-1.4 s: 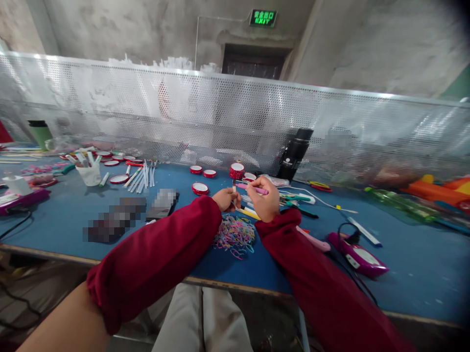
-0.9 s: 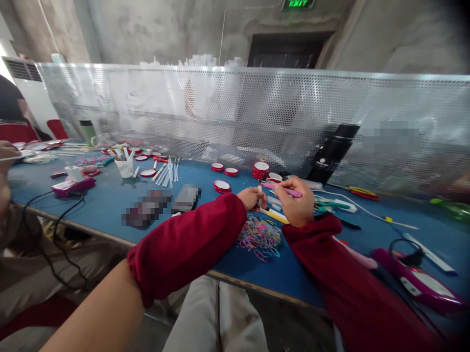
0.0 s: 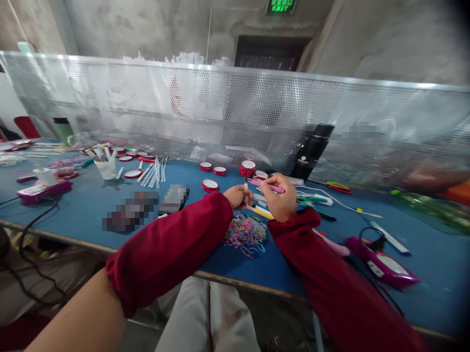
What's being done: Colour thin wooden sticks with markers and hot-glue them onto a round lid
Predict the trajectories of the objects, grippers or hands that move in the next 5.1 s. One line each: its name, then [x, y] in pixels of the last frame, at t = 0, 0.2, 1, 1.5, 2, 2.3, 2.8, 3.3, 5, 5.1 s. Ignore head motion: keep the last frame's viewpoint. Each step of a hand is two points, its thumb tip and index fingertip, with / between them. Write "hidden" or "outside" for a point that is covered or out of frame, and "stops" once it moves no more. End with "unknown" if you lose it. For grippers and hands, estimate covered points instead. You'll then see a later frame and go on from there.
pink marker: [267, 186] [266, 186] [263, 185] [266, 184] [262, 184] [260, 179] [262, 174] [258, 174] [265, 181] [267, 182]
right hand: [262, 183]/[264, 186] [262, 183]/[264, 187] [259, 182]/[262, 184] [262, 180]/[263, 183] [259, 181]/[259, 182] [271, 177]/[265, 178] [263, 181]/[260, 176] [262, 180]/[261, 180] [266, 177]/[270, 181] [268, 176]/[270, 180]

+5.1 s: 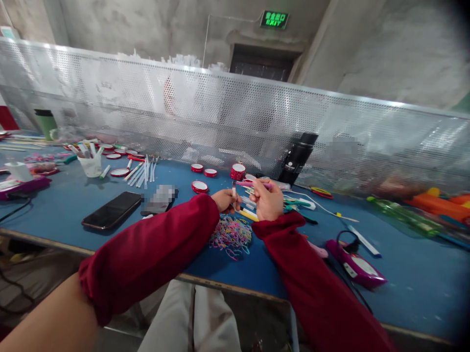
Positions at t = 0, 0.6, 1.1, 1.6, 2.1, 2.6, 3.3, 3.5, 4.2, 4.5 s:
pink marker: [253, 185] [255, 184] [252, 189] [250, 189] [249, 189] [248, 189] [248, 188] [257, 185] [239, 189] [239, 189]
thin wooden stick: [234, 192] [235, 193] [234, 193] [234, 192] [233, 192] [233, 192] [231, 190] [234, 191] [256, 219] [247, 197]
left hand: [236, 199]/[241, 201] [239, 200]/[242, 203] [237, 199]/[241, 202] [236, 198]/[240, 201] [237, 199]/[239, 202] [237, 199]/[239, 201] [234, 195]/[238, 198] [237, 196]/[240, 201] [267, 219]/[263, 234] [250, 192]/[253, 201]
right hand: [254, 179]/[257, 183] [252, 183]/[254, 181] [251, 183]/[252, 190] [250, 183]/[252, 191] [248, 184]/[250, 191] [246, 186]/[247, 190] [246, 186]/[246, 188] [255, 179]/[255, 183] [241, 191]/[246, 190] [242, 194]/[243, 193]

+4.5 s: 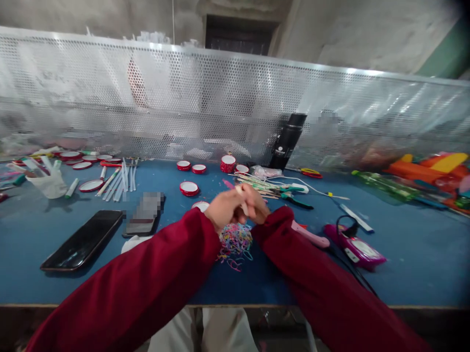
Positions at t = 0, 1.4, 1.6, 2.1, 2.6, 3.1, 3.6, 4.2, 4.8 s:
pink marker: [231, 187] [250, 195] [250, 195] [254, 186] [251, 184] [240, 191] [240, 191] [241, 193] [251, 194]
thin wooden stick: [242, 198] [210, 184] [208, 181] [217, 184] [209, 181] [206, 179] [210, 181] [213, 183] [214, 184]
translucent marker cap: hidden [241, 196] [240, 196] [241, 196] [226, 183] [224, 180] [228, 185] [230, 188] [241, 196]
left hand: [245, 193]/[250, 203] [217, 183]/[218, 183] [216, 182]/[219, 182] [233, 186]/[230, 187] [228, 179]/[222, 184] [224, 176]/[217, 182] [227, 179]/[221, 184] [229, 181]/[223, 187] [228, 184]/[224, 186]
right hand: [235, 192]/[236, 191] [246, 200]/[249, 197] [246, 201]/[249, 200] [241, 189]/[242, 191] [247, 187]/[241, 192] [243, 192]/[239, 198] [242, 193]/[240, 198] [241, 196]/[241, 196] [253, 196]/[252, 195]

